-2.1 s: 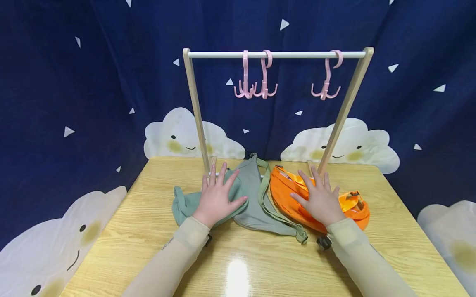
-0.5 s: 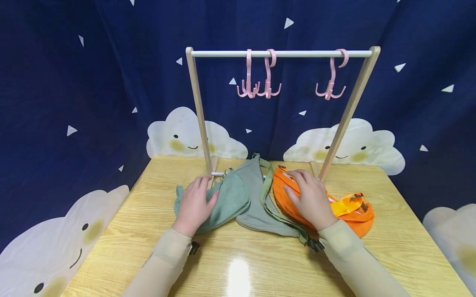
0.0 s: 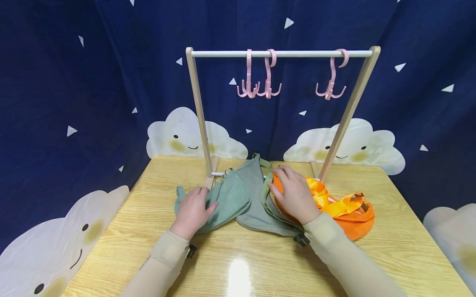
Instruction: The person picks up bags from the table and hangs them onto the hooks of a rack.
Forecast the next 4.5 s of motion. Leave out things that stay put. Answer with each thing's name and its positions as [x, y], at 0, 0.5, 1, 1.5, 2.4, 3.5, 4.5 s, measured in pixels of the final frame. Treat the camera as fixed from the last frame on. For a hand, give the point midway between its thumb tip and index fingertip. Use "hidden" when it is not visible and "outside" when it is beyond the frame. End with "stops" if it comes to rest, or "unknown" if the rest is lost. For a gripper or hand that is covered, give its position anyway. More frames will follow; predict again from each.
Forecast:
green shoulder bag with chain strap: [214, 203] [214, 203] [216, 204] [216, 204] [216, 206] [215, 213] [216, 218]
left hand: [216, 197] [214, 207] [211, 211] [211, 213] [216, 197] [218, 194] [209, 186]
right hand: [271, 178] [255, 180] [243, 183] [239, 185] [226, 192] [223, 189] [231, 179]

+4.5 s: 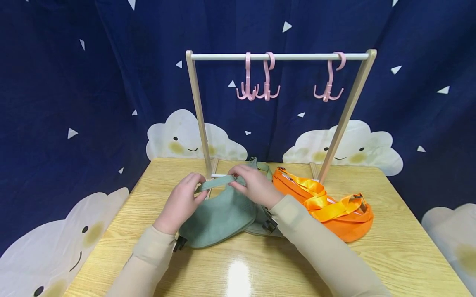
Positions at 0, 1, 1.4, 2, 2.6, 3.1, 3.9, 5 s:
green shoulder bag with chain strap: [216, 219] [218, 220] [219, 217] [222, 214] [226, 210] [229, 205] [233, 187] [242, 175]
left hand: [208, 188] [211, 171] [211, 165] [211, 157] [215, 144] [218, 133] [222, 117] [229, 98]
right hand: [231, 180] [238, 168] [240, 163] [243, 153] [247, 139] [251, 132] [256, 115] [258, 95]

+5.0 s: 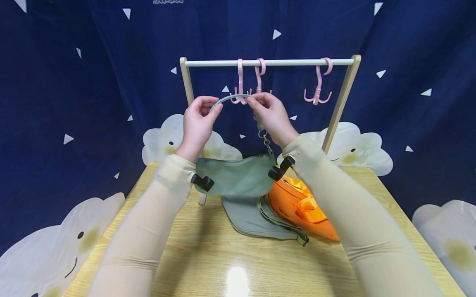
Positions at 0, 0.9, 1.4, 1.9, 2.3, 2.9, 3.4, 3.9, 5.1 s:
left hand: [222, 103] [229, 102] [231, 103] [232, 102] [232, 101] [229, 98] [225, 99] stops

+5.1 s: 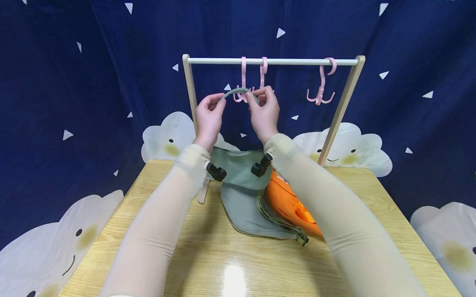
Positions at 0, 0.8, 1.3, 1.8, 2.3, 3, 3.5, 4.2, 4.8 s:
left hand: [226, 97] [235, 100] [237, 102] [237, 105] [237, 106] [237, 107] [236, 109] [234, 117] [226, 127]
right hand: [252, 94] [259, 91] [260, 93] [259, 95] [264, 97] [260, 102] [258, 106] [256, 115] [266, 124]

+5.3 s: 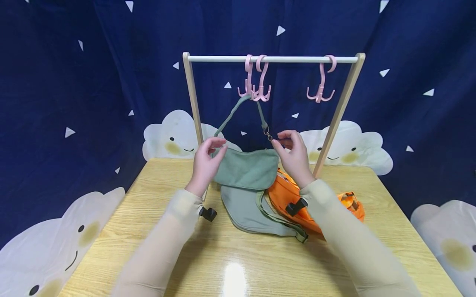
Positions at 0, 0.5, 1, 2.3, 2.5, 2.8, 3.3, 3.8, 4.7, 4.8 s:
gray-green crescent bag: [251, 208] [251, 208] [251, 208] [251, 208] [253, 207] [253, 208] [252, 210] [251, 216] stops
left hand: [228, 144] [231, 162] [236, 175] [255, 205] [256, 208] [257, 210] stops
right hand: [278, 139] [281, 156] [275, 178] [267, 215] [266, 216] [267, 219] [265, 223] stops

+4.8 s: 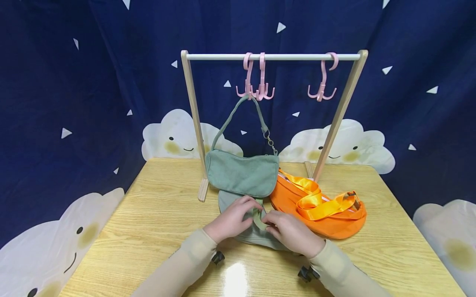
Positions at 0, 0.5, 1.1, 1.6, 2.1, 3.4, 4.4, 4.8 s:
green shoulder bag with chain strap: [242, 175] [242, 175] [242, 175] [242, 173] [242, 173] [240, 174] [229, 172] [223, 172]
pink multi-prong hook: [248, 83] [248, 83] [248, 83] [248, 83] [248, 83] [247, 83] [234, 83] [228, 83]
left hand: [260, 214] [259, 213] [240, 190] [212, 169] [210, 166] [210, 169] [199, 169] [193, 169]
right hand: [265, 227] [263, 234] [263, 237] stops

